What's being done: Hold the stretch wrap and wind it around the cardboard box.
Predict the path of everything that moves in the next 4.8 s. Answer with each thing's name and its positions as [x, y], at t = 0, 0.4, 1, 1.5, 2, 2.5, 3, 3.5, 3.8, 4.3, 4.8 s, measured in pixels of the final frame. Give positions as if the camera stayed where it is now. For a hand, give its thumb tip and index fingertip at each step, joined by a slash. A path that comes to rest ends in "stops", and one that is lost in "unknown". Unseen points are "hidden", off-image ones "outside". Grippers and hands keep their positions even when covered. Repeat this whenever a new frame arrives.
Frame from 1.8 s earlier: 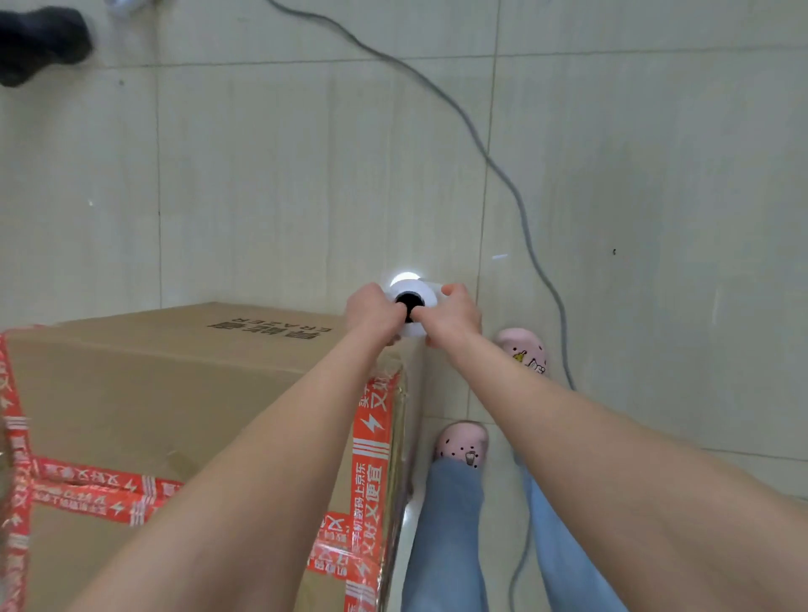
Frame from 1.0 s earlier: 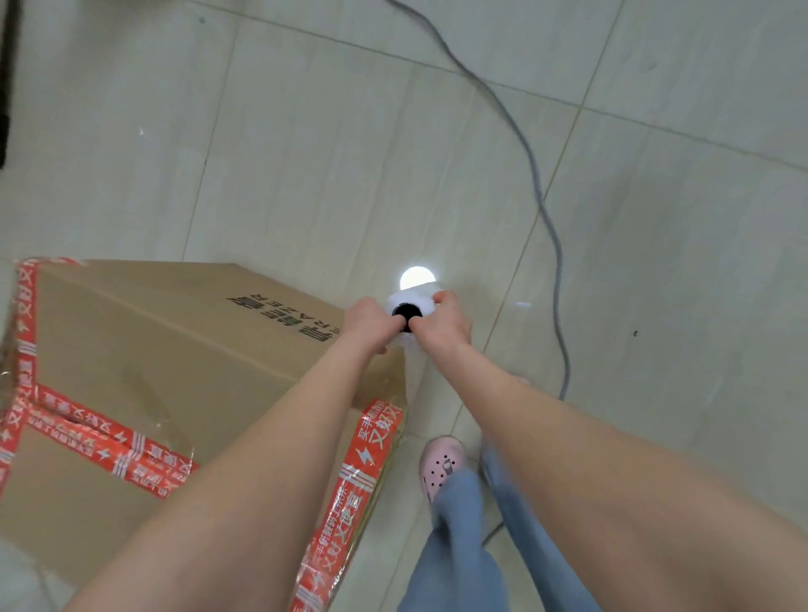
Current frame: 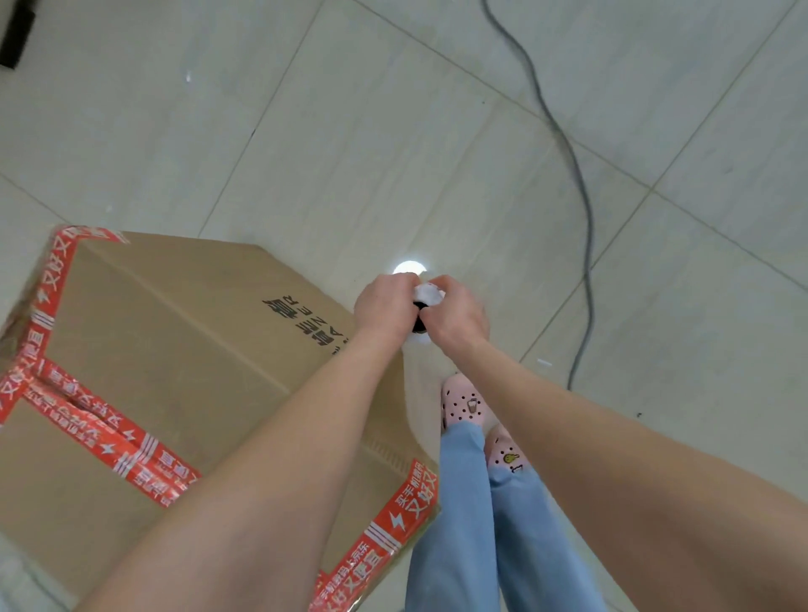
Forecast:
roll of clear stretch wrap: [422, 312] [382, 285] [386, 263] [322, 261] [329, 254] [272, 224] [258, 205] [218, 190] [218, 188] [165, 164] [132, 159]
left hand: [403, 302]/[410, 293] [375, 282]/[368, 288] [364, 257]/[366, 251] [312, 264]/[307, 271] [311, 256]/[299, 239] [262, 232]/[268, 244] [233, 205]/[241, 206] [203, 190]/[196, 183] [194, 178]/[200, 172] [149, 170]/[153, 187] [114, 165]/[119, 176]
right hand: [431, 305]/[424, 290] [387, 281]/[402, 256] [390, 254]/[389, 230] [327, 248]/[331, 228] [328, 250]/[329, 230] [273, 221]/[287, 200] [250, 191]/[242, 184] [217, 183]/[214, 181] [207, 184]/[211, 177] [162, 159]/[185, 147] [122, 140]/[129, 133]

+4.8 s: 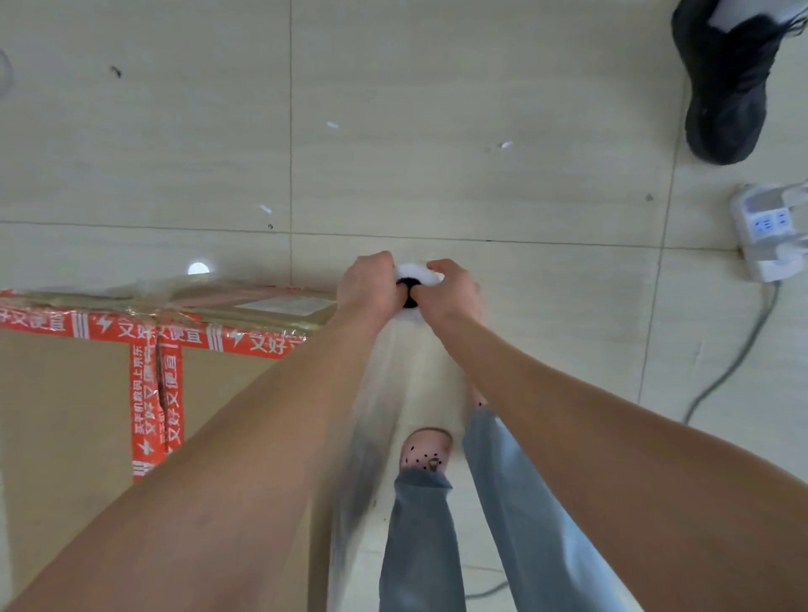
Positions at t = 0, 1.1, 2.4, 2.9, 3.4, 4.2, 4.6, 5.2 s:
roll of clear stretch wrap: [410, 290] [376, 241] [290, 171] [270, 145] [214, 129] [157, 146] [124, 186] [99, 196]
left hand: [394, 277]/[386, 275] [362, 233]/[360, 236] [272, 177]/[262, 181] [247, 137]/[249, 138] [210, 141]/[219, 162] [141, 155]/[144, 162] [117, 197]/[125, 214] [87, 208]/[90, 212]
right hand: [423, 288]/[431, 261] [376, 245]/[393, 224] [296, 166]/[309, 142] [267, 122]/[256, 113] [206, 110]/[204, 101] [147, 129]/[146, 126] [111, 178]/[126, 167] [84, 182]/[96, 172]

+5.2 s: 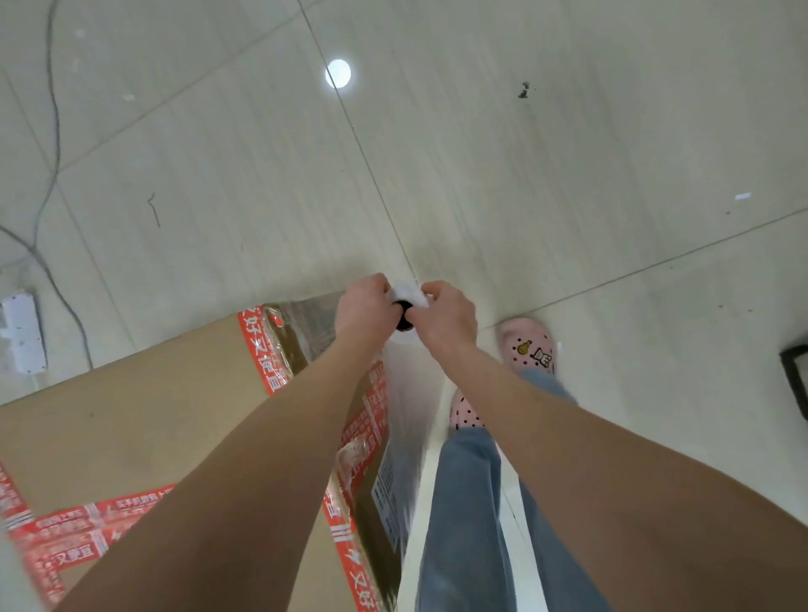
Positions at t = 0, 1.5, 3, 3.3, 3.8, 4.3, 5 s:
roll of clear stretch wrap: [405, 312] [361, 254] [238, 224] [228, 218] [215, 200] [187, 181] [153, 211]
left hand: [387, 301]/[385, 300] [336, 244]/[340, 234] [220, 227]/[214, 229] [227, 223]/[216, 233] [197, 202]/[192, 205] [170, 185]/[168, 180] [146, 219]/[139, 224]
right hand: [414, 310]/[426, 283] [365, 243]/[362, 226] [234, 216]/[246, 191] [230, 203]/[226, 192] [209, 191]/[225, 170] [176, 166]/[190, 164] [143, 200]/[148, 190]

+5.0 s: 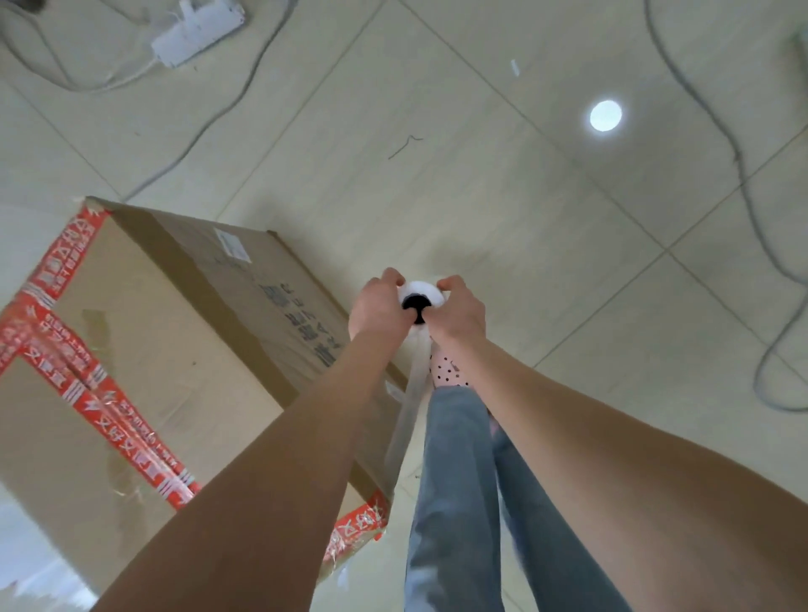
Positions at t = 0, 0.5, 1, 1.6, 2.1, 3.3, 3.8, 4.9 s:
roll of clear stretch wrap: [418, 305] [384, 266] [372, 251] [326, 233] [318, 229] [284, 206] [252, 186] [175, 140]
left hand: [407, 304]/[397, 283] [370, 266]/[359, 273] [358, 235]/[360, 224] [317, 238]/[305, 245] [305, 234]/[309, 237] [264, 204]/[261, 183] [243, 190]/[234, 195] [160, 144]/[155, 144]
right hand: [426, 303]/[436, 284] [395, 258]/[389, 236] [372, 244]/[372, 236] [331, 223]/[333, 206] [327, 223]/[322, 212] [278, 197]/[277, 192] [247, 180]/[264, 161] [170, 121]/[174, 115]

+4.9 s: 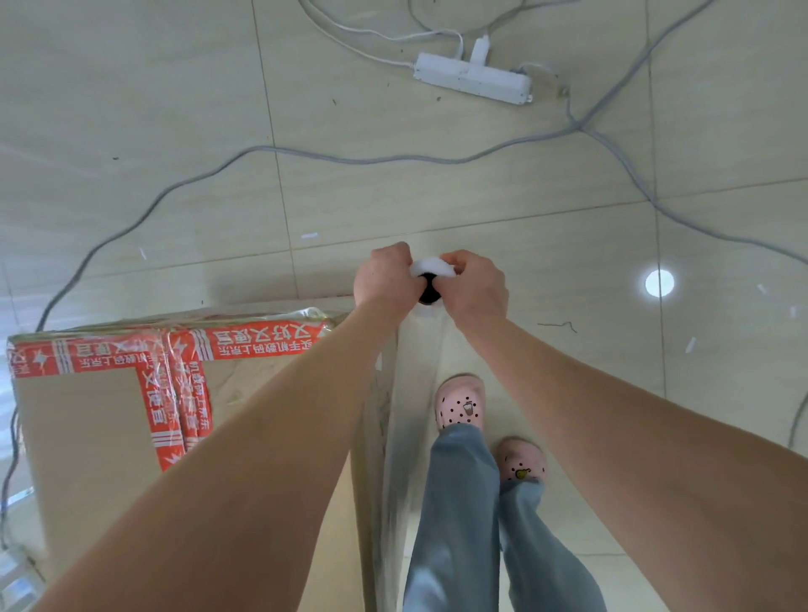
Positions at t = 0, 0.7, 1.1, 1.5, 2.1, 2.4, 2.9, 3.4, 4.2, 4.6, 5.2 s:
roll of clear stretch wrap: [429, 286] [403, 251] [349, 210] [338, 215] [288, 182] [284, 188] [234, 167] [216, 166] [184, 136] [141, 148] [120, 171]
left hand: [412, 277]/[406, 270] [381, 236]/[381, 230] [344, 214]/[331, 222] [333, 211]/[320, 182] [276, 187]/[267, 199] [264, 181]/[263, 161] [227, 175]/[215, 181] [194, 162]/[198, 156] [166, 139]/[168, 139] [133, 161]/[127, 167] [96, 180]/[100, 173]
right hand: [443, 278]/[442, 257] [407, 246]/[412, 229] [349, 205]/[370, 199] [339, 209]/[352, 199] [292, 175]/[304, 158] [286, 176]/[286, 161] [234, 158]/[258, 144] [217, 149]/[220, 150] [178, 122]/[179, 116] [135, 133]/[141, 127] [111, 159]/[108, 156]

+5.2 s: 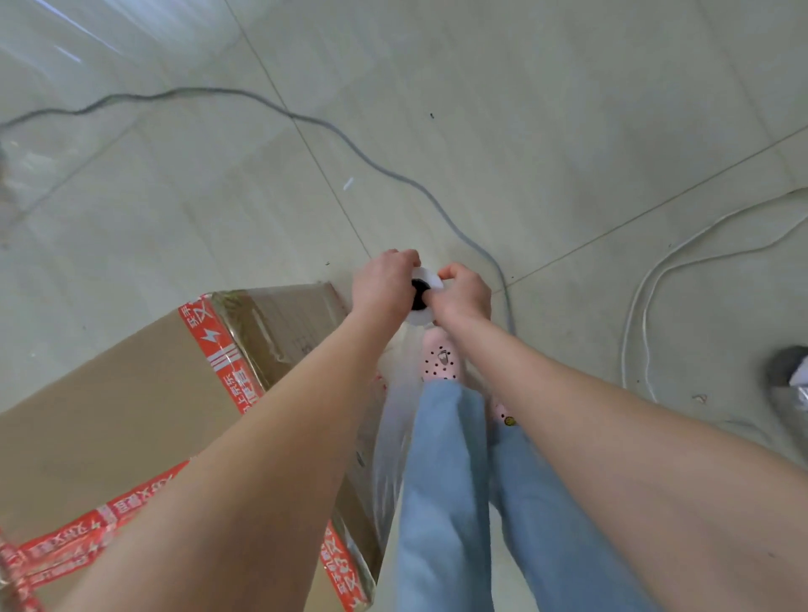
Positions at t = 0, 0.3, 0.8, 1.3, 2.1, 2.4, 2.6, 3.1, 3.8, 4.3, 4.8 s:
roll of clear stretch wrap: [422, 295] [405, 276] [364, 246] [333, 229] [277, 219] [247, 220] [231, 231] [228, 228] [178, 222] [145, 230] [119, 244]
left hand: [403, 275]/[411, 257] [388, 263]/[384, 257] [356, 245]/[349, 232] [317, 223]/[314, 218] [259, 220]/[258, 226] [231, 226]/[226, 234] [213, 235]/[211, 243] [214, 231]/[207, 217] [167, 226]/[159, 222] [138, 238]/[136, 250] [100, 250]/[106, 247]
right hand: [429, 293]/[431, 278] [412, 267]/[416, 249] [369, 243]/[377, 231] [339, 220]/[341, 200] [282, 214]/[288, 203] [250, 215]/[253, 202] [232, 223]/[244, 205] [221, 215]/[223, 204] [170, 211]/[176, 199] [140, 221]/[148, 204] [107, 229]/[111, 228]

